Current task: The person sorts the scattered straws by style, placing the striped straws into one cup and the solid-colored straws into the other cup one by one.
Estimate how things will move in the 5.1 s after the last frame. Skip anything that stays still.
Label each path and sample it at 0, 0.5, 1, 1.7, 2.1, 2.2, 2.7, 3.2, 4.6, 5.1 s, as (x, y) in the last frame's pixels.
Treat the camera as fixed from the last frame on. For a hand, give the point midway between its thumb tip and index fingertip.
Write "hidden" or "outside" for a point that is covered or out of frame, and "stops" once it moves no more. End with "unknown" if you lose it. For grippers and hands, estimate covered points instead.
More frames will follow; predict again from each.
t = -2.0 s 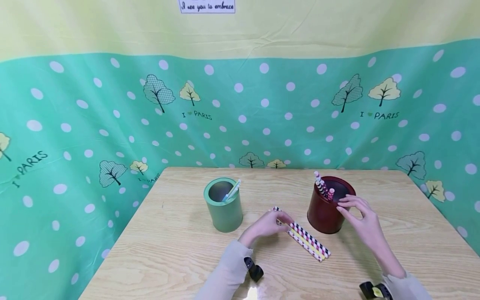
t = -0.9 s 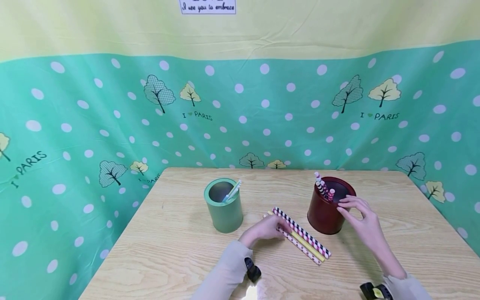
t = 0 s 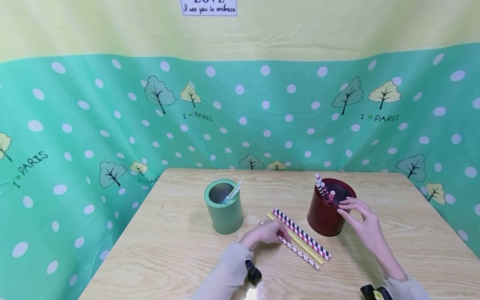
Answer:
white straw with small red pattern: (289, 244) (290, 242) (293, 235) (296, 226) (298, 219) (297, 217) (299, 203) (301, 184) (322, 161) (318, 171)
left hand: (283, 245) (284, 243) (288, 237) (293, 229) (295, 224) (296, 221) (298, 207) (301, 186) (325, 163) (321, 164)

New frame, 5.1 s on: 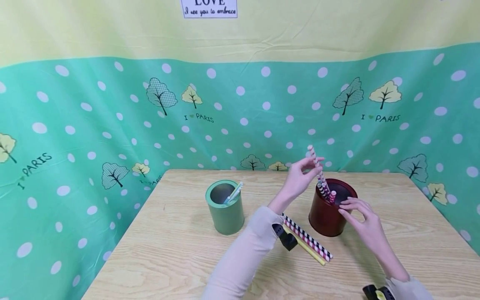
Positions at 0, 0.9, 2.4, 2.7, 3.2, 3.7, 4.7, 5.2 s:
white straw with small red pattern: (319, 171) (326, 188) hidden hidden hidden hidden hidden hidden
left hand: (321, 164) (299, 199) (289, 234) (289, 236) (287, 239) (284, 242) (285, 241) (286, 234)

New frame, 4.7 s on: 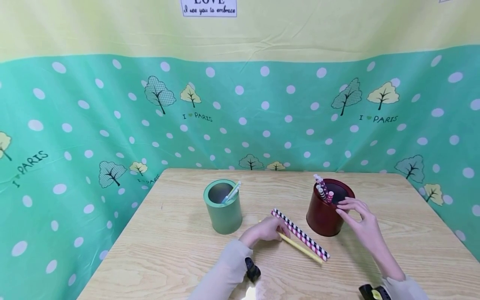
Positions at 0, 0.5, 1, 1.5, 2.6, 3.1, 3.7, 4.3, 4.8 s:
solid yellow straw: (290, 241) (290, 232) (288, 221) (287, 206) (294, 177) (298, 165) (309, 163) (320, 172) (326, 184)
left hand: (283, 241) (284, 233) (284, 225) (286, 210) (294, 182) (300, 169) (310, 164) (322, 174) (324, 177)

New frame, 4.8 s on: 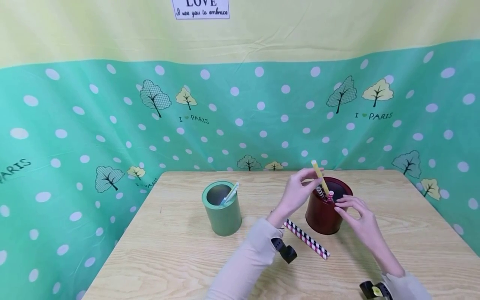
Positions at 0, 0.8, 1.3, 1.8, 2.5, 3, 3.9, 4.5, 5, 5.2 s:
solid yellow straw: (323, 182) (332, 190) stops
left hand: (321, 175) (299, 195) (295, 208) (294, 219) (291, 226) (290, 230) (286, 239) (285, 240) (286, 239) (286, 236)

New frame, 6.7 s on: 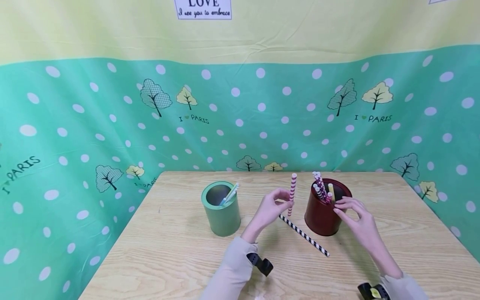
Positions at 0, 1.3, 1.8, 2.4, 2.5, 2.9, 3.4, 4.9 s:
pink and white striped straw: (292, 197) (300, 163) (308, 159) (318, 161) (319, 162) (323, 188) stops
left hand: (291, 201) (301, 167) (308, 160) (320, 164) (320, 165) (319, 168) (303, 180) (300, 230)

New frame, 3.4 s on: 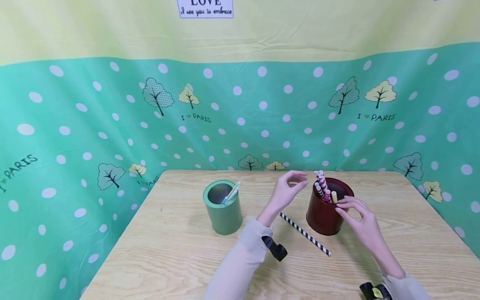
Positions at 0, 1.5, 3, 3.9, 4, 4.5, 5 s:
black and white striped straw: (301, 231) (301, 231) (296, 237) (297, 234) (297, 232) (297, 229) (296, 223)
left hand: (305, 180) (301, 229) (292, 238) (293, 235) (293, 235) (294, 232) (297, 226)

